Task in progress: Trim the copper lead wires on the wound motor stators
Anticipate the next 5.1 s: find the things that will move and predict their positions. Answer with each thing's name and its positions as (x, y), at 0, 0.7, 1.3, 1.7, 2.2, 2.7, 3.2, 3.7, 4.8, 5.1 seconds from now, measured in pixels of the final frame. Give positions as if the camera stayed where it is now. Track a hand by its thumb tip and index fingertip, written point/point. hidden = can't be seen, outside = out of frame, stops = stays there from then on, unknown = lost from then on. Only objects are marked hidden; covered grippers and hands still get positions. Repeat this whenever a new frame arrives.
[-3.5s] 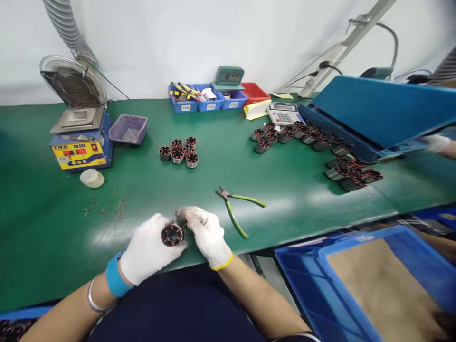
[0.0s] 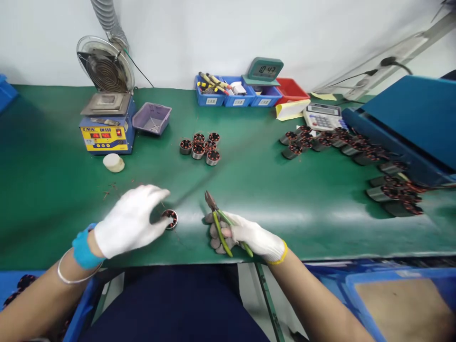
copper-wound motor stator: (170, 219) (176, 210) (178, 210) (166, 213) (253, 174) (308, 171) stops
green-handled cutting pliers: (222, 223) (208, 243) (205, 233) (219, 220) (207, 222) (209, 226) (284, 224) (275, 231) stops
copper-wound motor stator: (212, 158) (212, 158) (212, 158) (212, 158) (212, 158) (212, 158) (212, 158) (212, 158) (208, 162) (185, 204)
left hand: (166, 215)/(169, 198) (179, 206)/(178, 209) (183, 208)/(180, 210) (151, 186)/(150, 177) (161, 187)/(159, 180) (171, 194)/(169, 184) (236, 223)/(235, 193) (153, 226)/(132, 204) (126, 217)/(108, 196) (141, 235)/(130, 203)
right hand: (222, 234)/(210, 222) (204, 258)/(196, 241) (198, 241)/(194, 232) (184, 231)/(191, 206) (247, 179)/(255, 169) (209, 241)/(205, 212) (270, 228)/(271, 213) (218, 170)/(226, 152) (200, 164)/(209, 161) (179, 210)/(194, 182)

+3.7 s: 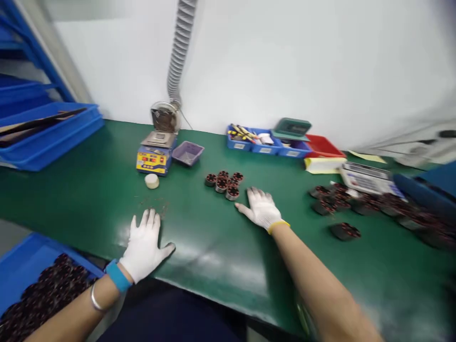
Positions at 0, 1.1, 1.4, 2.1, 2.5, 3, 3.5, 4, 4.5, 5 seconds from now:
copper-wound motor stator: (232, 193) (229, 196) (201, 229) (185, 240) (187, 237) (187, 237) stops
left hand: (168, 242)/(156, 216) (148, 226)/(141, 204) (157, 246)/(157, 214) (191, 246)/(188, 210) (195, 247)/(188, 209) (192, 245)/(192, 214) (190, 243)/(188, 233) (189, 243)/(190, 238) (190, 246)/(191, 243) (190, 247)/(192, 244)
right hand: (237, 205)/(247, 191) (221, 197)/(229, 195) (194, 233)/(212, 210) (187, 269)/(175, 247) (199, 243)/(199, 230) (199, 234)/(202, 239) (197, 242)/(198, 240) (201, 242)/(202, 244) (207, 248)/(201, 240) (199, 260)/(199, 247)

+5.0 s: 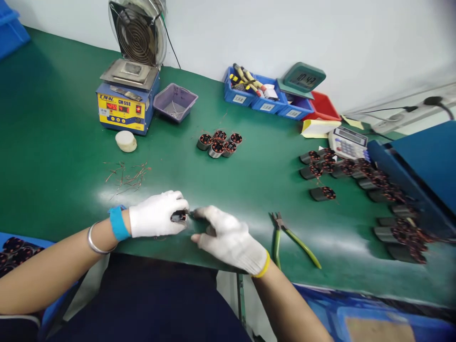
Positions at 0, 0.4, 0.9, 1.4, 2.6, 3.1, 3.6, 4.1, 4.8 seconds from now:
copper-wound motor stator: (180, 216) (181, 217) (185, 219) (181, 216) (178, 237) (189, 237) (188, 265) (185, 240) (188, 220)
left hand: (181, 222)/(183, 218) (181, 221)/(182, 219) (186, 218)/(185, 220) (185, 219)/(187, 207) (179, 245)/(177, 232) (192, 241)/(192, 222) (177, 265)/(179, 246) (169, 213)/(175, 215) (192, 224)/(184, 218)
right hand: (193, 235)/(192, 220) (194, 212)/(195, 218) (194, 214)/(196, 221) (191, 239)/(196, 240) (189, 244)/(186, 230) (205, 235)/(205, 246) (204, 243)/(207, 256) (202, 233)/(205, 245) (201, 215)/(197, 215)

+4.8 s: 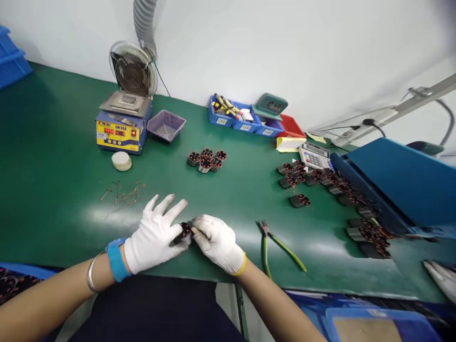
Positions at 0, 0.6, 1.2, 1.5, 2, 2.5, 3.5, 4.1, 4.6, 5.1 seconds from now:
left hand: (186, 237)/(178, 231) (175, 230)/(176, 217) (181, 245)/(172, 195) (177, 239)/(181, 201) (178, 225)/(179, 228) (180, 229)/(179, 230) (184, 247)/(179, 234) (182, 244)/(180, 198) stops
right hand: (194, 228)/(190, 229) (225, 260)/(223, 256) (191, 227)/(190, 200) (197, 221)/(200, 194) (195, 238)/(190, 213) (197, 222)/(192, 211) (202, 236)/(198, 236) (189, 208)/(186, 195) (192, 227)/(189, 229) (203, 221)/(203, 220)

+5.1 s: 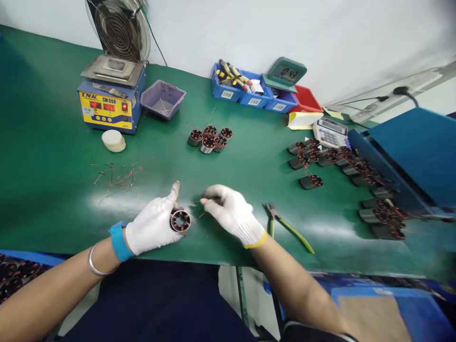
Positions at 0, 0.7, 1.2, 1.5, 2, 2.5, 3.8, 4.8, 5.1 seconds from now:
copper-wound motor stator: (180, 221) (182, 221) (181, 220) (184, 223) (182, 247) (181, 247) (162, 259) (174, 224) (173, 224)
left hand: (181, 225)/(180, 180) (186, 224)/(181, 184) (184, 225)/(183, 184) (184, 220)/(189, 212) (174, 260)/(164, 263) (183, 262)/(192, 235) (153, 279)/(160, 245) (171, 229)/(176, 223) (170, 231)/(172, 224)
right hand: (206, 204)/(205, 203) (198, 229)/(195, 218) (195, 221)/(194, 220) (202, 223)/(196, 221) (207, 242)/(204, 243) (211, 252)/(206, 261) (193, 246)/(192, 259) (193, 228)/(190, 227) (213, 228)/(217, 214)

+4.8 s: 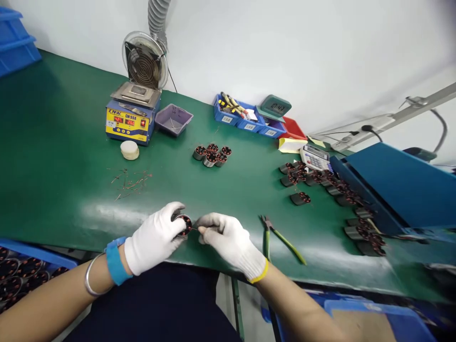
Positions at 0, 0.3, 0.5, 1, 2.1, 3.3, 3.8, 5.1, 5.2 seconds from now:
left hand: (179, 231)/(183, 225) (177, 233)/(179, 228) (176, 233)/(180, 226) (180, 233)/(176, 228) (178, 248)/(183, 232) (184, 239)/(189, 223) (180, 230)/(186, 224) (185, 233)/(174, 228) (185, 233)/(174, 228)
right hand: (200, 229)/(197, 229) (217, 231)/(221, 219) (207, 236)/(202, 224) (193, 230)/(191, 214) (197, 237)/(192, 239) (204, 231)/(202, 230) (208, 222)/(205, 225) (208, 218)/(205, 214) (199, 227)/(193, 221)

